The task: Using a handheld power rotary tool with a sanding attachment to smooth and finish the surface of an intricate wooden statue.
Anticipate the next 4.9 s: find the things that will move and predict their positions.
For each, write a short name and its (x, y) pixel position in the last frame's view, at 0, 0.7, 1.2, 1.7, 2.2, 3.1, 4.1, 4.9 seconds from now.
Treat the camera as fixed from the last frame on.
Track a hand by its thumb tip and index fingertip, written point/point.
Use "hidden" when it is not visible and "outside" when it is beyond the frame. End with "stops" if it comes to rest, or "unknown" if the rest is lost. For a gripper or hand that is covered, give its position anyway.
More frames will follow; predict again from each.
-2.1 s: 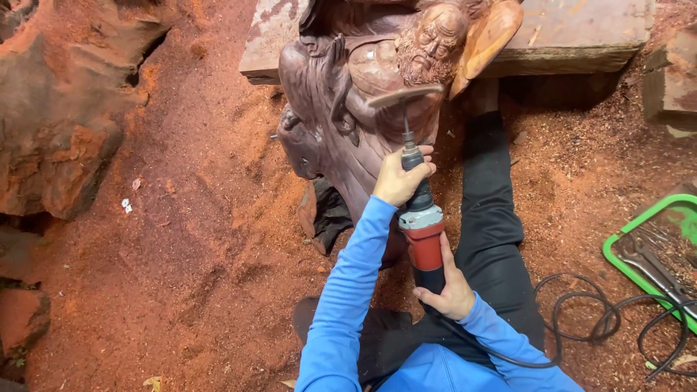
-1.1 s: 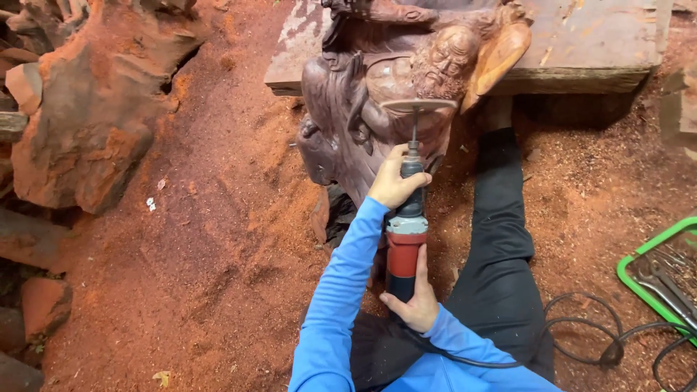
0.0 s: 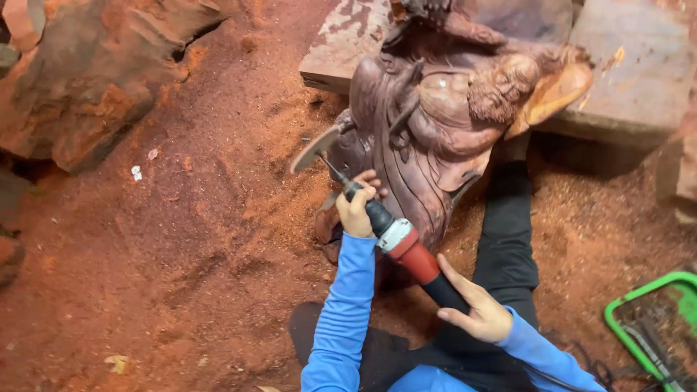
red and black rotary tool with sanding disc: (397, 237) (485, 141) (482, 146) (476, 150) (474, 160) (467, 174) (465, 212) (469, 206)
left hand: (371, 191)/(373, 191) (447, 97)/(443, 106) (438, 100)/(444, 104) (437, 106)/(437, 113) (430, 119)/(435, 103) (423, 136)/(427, 113) (423, 177)/(429, 155) (444, 156)/(437, 145)
right hand: (440, 313)/(444, 259) (562, 220)/(542, 154) (567, 234)/(545, 163) (557, 243)/(536, 173) (559, 248)/(532, 182) (552, 260)/(523, 192) (552, 299)/(519, 234) (520, 295)/(516, 235)

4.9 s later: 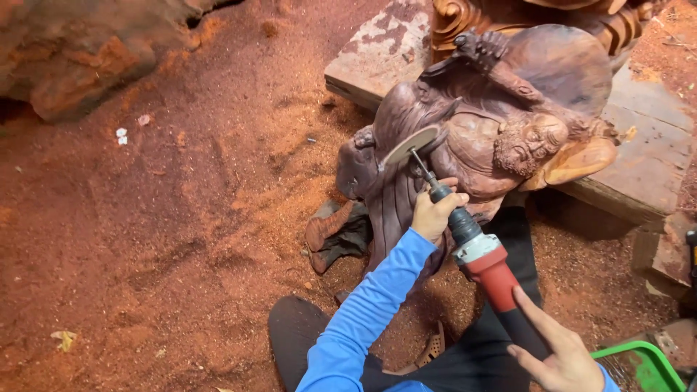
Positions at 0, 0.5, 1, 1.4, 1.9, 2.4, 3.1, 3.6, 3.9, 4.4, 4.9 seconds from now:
red and black rotary tool with sanding disc: (479, 252) (463, 240) (495, 236) (505, 235) (488, 235) (509, 213) (437, 292) (470, 223) (462, 220) (457, 218) (459, 213)
left hand: (465, 197)/(458, 183) (449, 185)/(450, 177) (486, 183)/(489, 174) (491, 180)/(490, 174) (473, 181)/(477, 168) (475, 164)/(480, 164) (437, 240)/(436, 241) (511, 184)/(493, 191) (497, 181)/(489, 184) (488, 179)/(484, 181) (490, 173)/(484, 174)
right hand: (513, 349)/(520, 290) (498, 327)/(505, 275) (529, 327)/(534, 270) (541, 328)/(547, 272) (522, 333)/(524, 282) (585, 314)/(563, 247) (448, 375)/(465, 313) (426, 308)/(479, 260) (421, 300)/(465, 256) (422, 299)/(463, 254) (424, 297)/(465, 249)

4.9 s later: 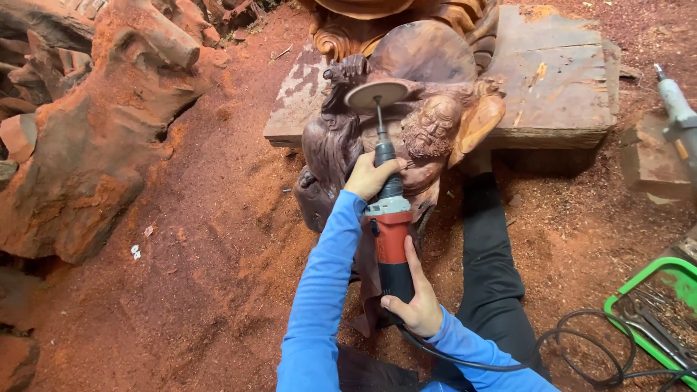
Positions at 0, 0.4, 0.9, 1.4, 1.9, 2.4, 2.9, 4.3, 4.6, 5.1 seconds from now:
red and black rotary tool with sanding disc: (390, 209) (392, 212) (368, 211) (365, 214) (393, 216) (452, 234) (445, 247) (438, 202) (443, 203) (408, 178)
left hand: (403, 163)/(403, 165) (407, 167)/(402, 172) (391, 169)/(390, 172) (384, 172)/(390, 170) (409, 172)/(402, 175) (422, 188)/(424, 187) (435, 204)/(433, 193) (447, 156)/(431, 162) (466, 156)/(449, 162) (438, 141)/(421, 146)
right hand: (383, 296)/(409, 238) (377, 297)/(408, 243) (343, 296)/(379, 242) (340, 303)/(377, 245) (381, 313)/(414, 248) (508, 313)/(494, 259) (481, 340)/(484, 269) (441, 292)/(462, 229) (425, 295)/(463, 235) (369, 265)/(418, 212)

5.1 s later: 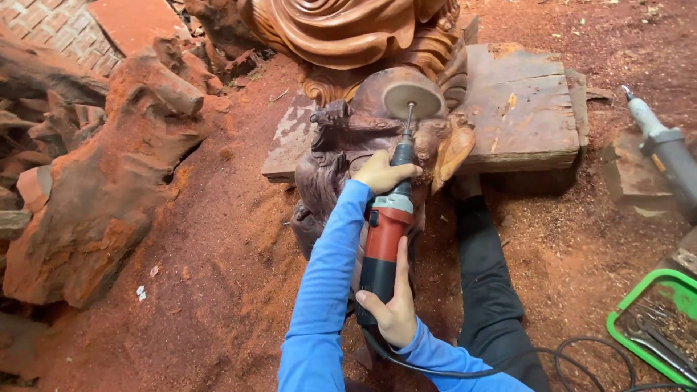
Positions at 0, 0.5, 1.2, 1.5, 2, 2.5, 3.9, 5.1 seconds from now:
red and black rotary tool with sanding disc: (393, 206) (403, 210) (427, 218) (448, 219) (477, 216) (486, 218) (432, 223) (452, 235)
left hand: (419, 170)/(405, 175) (429, 173)/(414, 181) (449, 180)/(435, 188) (461, 175)/(446, 189) (478, 170)/(461, 171) (484, 174)/(460, 158) (456, 184)/(440, 188) (474, 198)/(479, 188)
right hand: (361, 291)/(404, 238) (366, 294)/(411, 241) (407, 313)/(447, 251) (451, 318)/(477, 249) (504, 316)/(515, 243) (515, 321)/(524, 244) (408, 315)/(448, 254) (447, 343)/(481, 270)

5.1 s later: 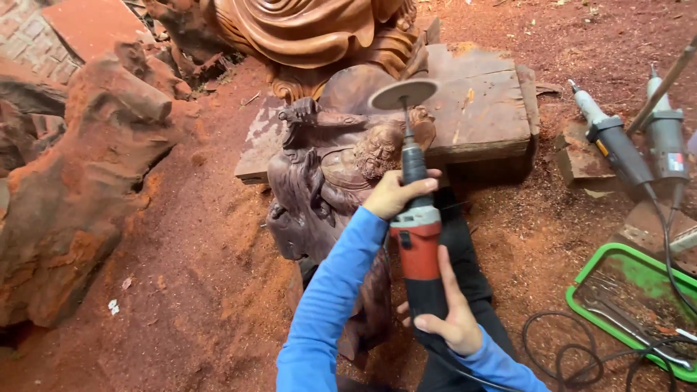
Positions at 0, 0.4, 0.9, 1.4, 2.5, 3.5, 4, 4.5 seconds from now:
red and black rotary tool with sanding disc: (416, 220) (386, 196) (385, 197) (356, 178) (374, 312) (384, 356) (331, 231) (295, 189)
left hand: (434, 184)/(439, 176) (409, 164)/(402, 173) (405, 166)/(401, 173) (373, 144)/(368, 149) (348, 274)/(348, 271) (354, 318)/(352, 317) (297, 224)/(303, 217) (267, 196)/(280, 188)
right hand: (416, 319)/(444, 250) (374, 283)/(410, 222) (375, 283)/(408, 222) (352, 262)/(378, 201) (425, 368)/(411, 309) (451, 366)/(422, 345) (394, 224)/(382, 185) (323, 142)/(312, 124)

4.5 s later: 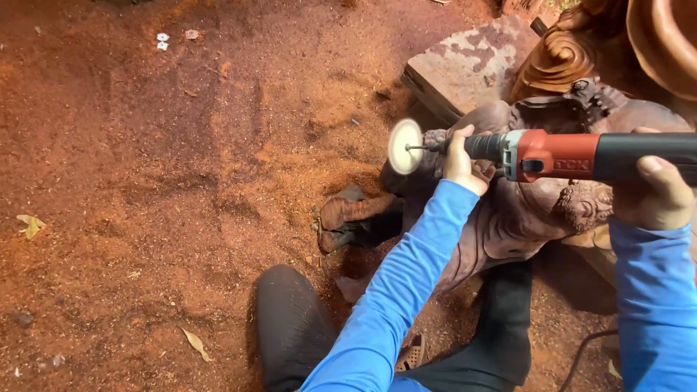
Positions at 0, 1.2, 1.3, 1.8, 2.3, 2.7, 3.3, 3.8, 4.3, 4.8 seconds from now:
red and black rotary tool with sanding disc: (516, 155) (504, 211) (498, 220) (501, 230) (511, 220) (514, 211) (461, 274) (496, 231) (470, 258) (452, 269)
left hand: (470, 127)/(488, 134) (476, 166)/(485, 175) (476, 175)/(481, 182) (484, 182)/(484, 188) (485, 175)/(488, 181) (483, 169)/(493, 180) (454, 214)/(455, 221) (479, 182)/(479, 189) (462, 211)/(460, 212) (453, 224)/(462, 223)
right hand: (646, 163)/(639, 131) (598, 261)/(594, 242) (578, 277)/(575, 255) (573, 297)/(581, 274) (607, 275)/(605, 255) (616, 260)/(616, 243) (539, 362)/(565, 356) (601, 340)/(614, 292) (516, 362)/(517, 306) (463, 371)/(478, 323)

